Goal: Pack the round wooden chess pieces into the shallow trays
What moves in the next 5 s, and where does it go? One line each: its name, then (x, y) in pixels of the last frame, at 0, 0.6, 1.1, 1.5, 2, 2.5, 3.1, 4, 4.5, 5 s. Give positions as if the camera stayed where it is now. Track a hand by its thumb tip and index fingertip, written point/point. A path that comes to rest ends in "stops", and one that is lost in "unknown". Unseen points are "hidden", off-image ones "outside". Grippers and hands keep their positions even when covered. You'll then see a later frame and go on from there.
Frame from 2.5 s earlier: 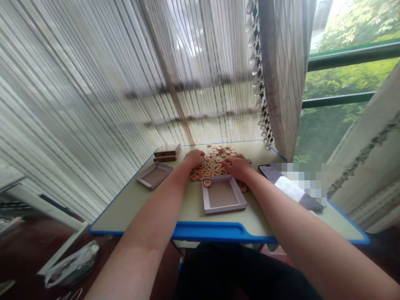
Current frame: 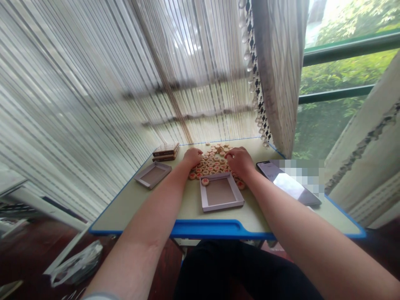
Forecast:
left hand: (200, 155)/(202, 154) (195, 151)/(199, 149) (197, 157)/(196, 155) (200, 155)/(198, 154) (206, 153)/(203, 153) (204, 153)/(207, 151) (209, 156)/(209, 153) unknown
right hand: (229, 155)/(225, 157) (228, 156)/(225, 158) (228, 157)/(224, 159) (228, 157)/(224, 159) (228, 157)/(224, 159) (237, 151)/(233, 147) (234, 155)/(232, 152) (233, 154)/(235, 159) (236, 159)/(235, 157) (237, 158)/(232, 157)

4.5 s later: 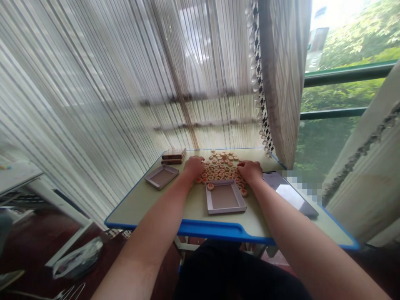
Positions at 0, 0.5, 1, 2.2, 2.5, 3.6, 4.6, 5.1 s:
round wooden chess piece: hidden hidden hidden (217, 168) (217, 169) (221, 194) (227, 185) (213, 185)
left hand: (203, 163)/(205, 161) (217, 162)/(219, 160) (211, 165)/(212, 164) (218, 169)/(219, 166) (216, 169)/(216, 170) (211, 167)/(209, 168) (209, 176)/(211, 176) (209, 177)/(211, 176)
right hand: (239, 167)/(239, 165) (241, 166)/(236, 164) (236, 164)/(232, 163) (218, 171)/(217, 168) (220, 171)/(221, 168) (219, 179)/(220, 180) (225, 189)/(225, 187) (213, 190)/(212, 188)

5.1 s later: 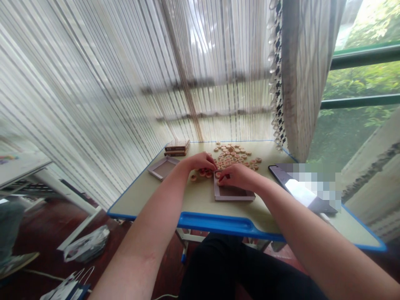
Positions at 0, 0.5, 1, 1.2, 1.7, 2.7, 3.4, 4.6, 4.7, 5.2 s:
round wooden chess piece: hidden hidden hidden hidden hidden hidden hidden (227, 159) (228, 159) (229, 180)
left hand: (215, 170)/(217, 169) (215, 170)/(216, 170) (215, 170)/(217, 170) (215, 170)/(217, 170) (216, 164)/(216, 165) (226, 154)/(226, 153) (214, 159)/(213, 159) (226, 162)/(225, 150) (226, 161)/(224, 153) (212, 154)/(209, 153)
right hand: (220, 184)/(219, 181) (220, 182)/(220, 181) (222, 174)/(218, 173) (221, 175)/(218, 174) (238, 158)/(234, 155) (243, 159)/(237, 158) (239, 159)/(237, 158) (228, 162)/(226, 159) (228, 162)/(228, 159) (229, 183)/(231, 176)

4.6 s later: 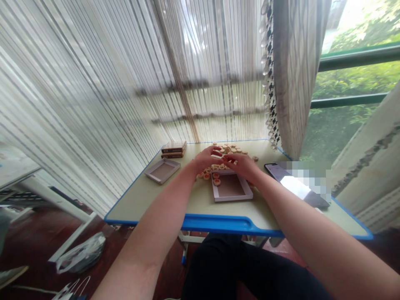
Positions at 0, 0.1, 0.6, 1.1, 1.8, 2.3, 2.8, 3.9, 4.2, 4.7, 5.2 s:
round wooden chess piece: (224, 158) (225, 159) (227, 179) (217, 179) stops
left hand: (223, 162)/(222, 150) (223, 160)/(221, 153) (209, 154)/(206, 154) (212, 155)/(208, 156) (212, 155)/(207, 156) (204, 158)/(201, 156) (199, 153)/(200, 153) (192, 149)/(192, 144) (201, 148)/(202, 149) stops
right hand: (225, 162)/(223, 159) (226, 162)/(225, 159) (227, 182)/(228, 175) (222, 178)/(222, 175) (218, 181)/(216, 179) (239, 157)/(231, 150) (246, 158)/(241, 152) (241, 156)/(235, 153) (240, 153)/(235, 149) (223, 151)/(223, 149) (218, 156)/(214, 155)

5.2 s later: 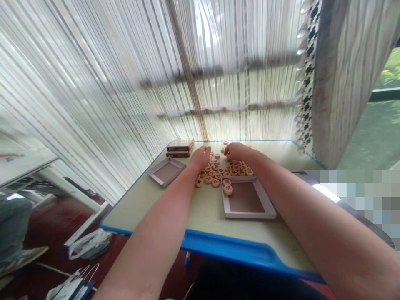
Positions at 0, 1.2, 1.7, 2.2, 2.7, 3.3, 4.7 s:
left hand: (210, 147)/(210, 152) (197, 143)/(201, 147) (200, 143)/(203, 147) (205, 145)/(206, 147) (208, 148)/(208, 148) (215, 152)/(215, 149) (215, 155)/(216, 151)
right hand: (230, 159)/(225, 157) (233, 156)/(235, 153) (236, 151)/(237, 150) (243, 154)/(246, 152) (233, 155)/(232, 152) (233, 159)/(229, 157) (247, 190)/(242, 185)

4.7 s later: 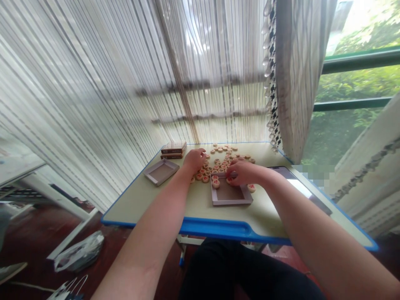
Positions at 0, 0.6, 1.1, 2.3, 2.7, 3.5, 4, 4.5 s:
round wooden chess piece: (229, 178) (215, 174) (215, 176) (213, 178) (214, 178) (216, 174) (216, 174) hidden
round wooden chess piece: hidden hidden hidden hidden hidden (204, 180) (206, 171) (217, 183)
left hand: (205, 154)/(206, 152) (204, 155)/(205, 153) (203, 157)/(206, 154) (199, 164)/(202, 164) (197, 179)/(199, 177) (204, 183)/(203, 177) (204, 173)/(203, 171) (215, 188)/(215, 183)
right hand: (231, 182)/(227, 179) (218, 175)/(215, 170) (217, 176)/(214, 173) (218, 177)/(215, 172) (216, 178)/(213, 176) (226, 172)/(221, 171) (227, 170)/(223, 169) (230, 171)/(221, 160)

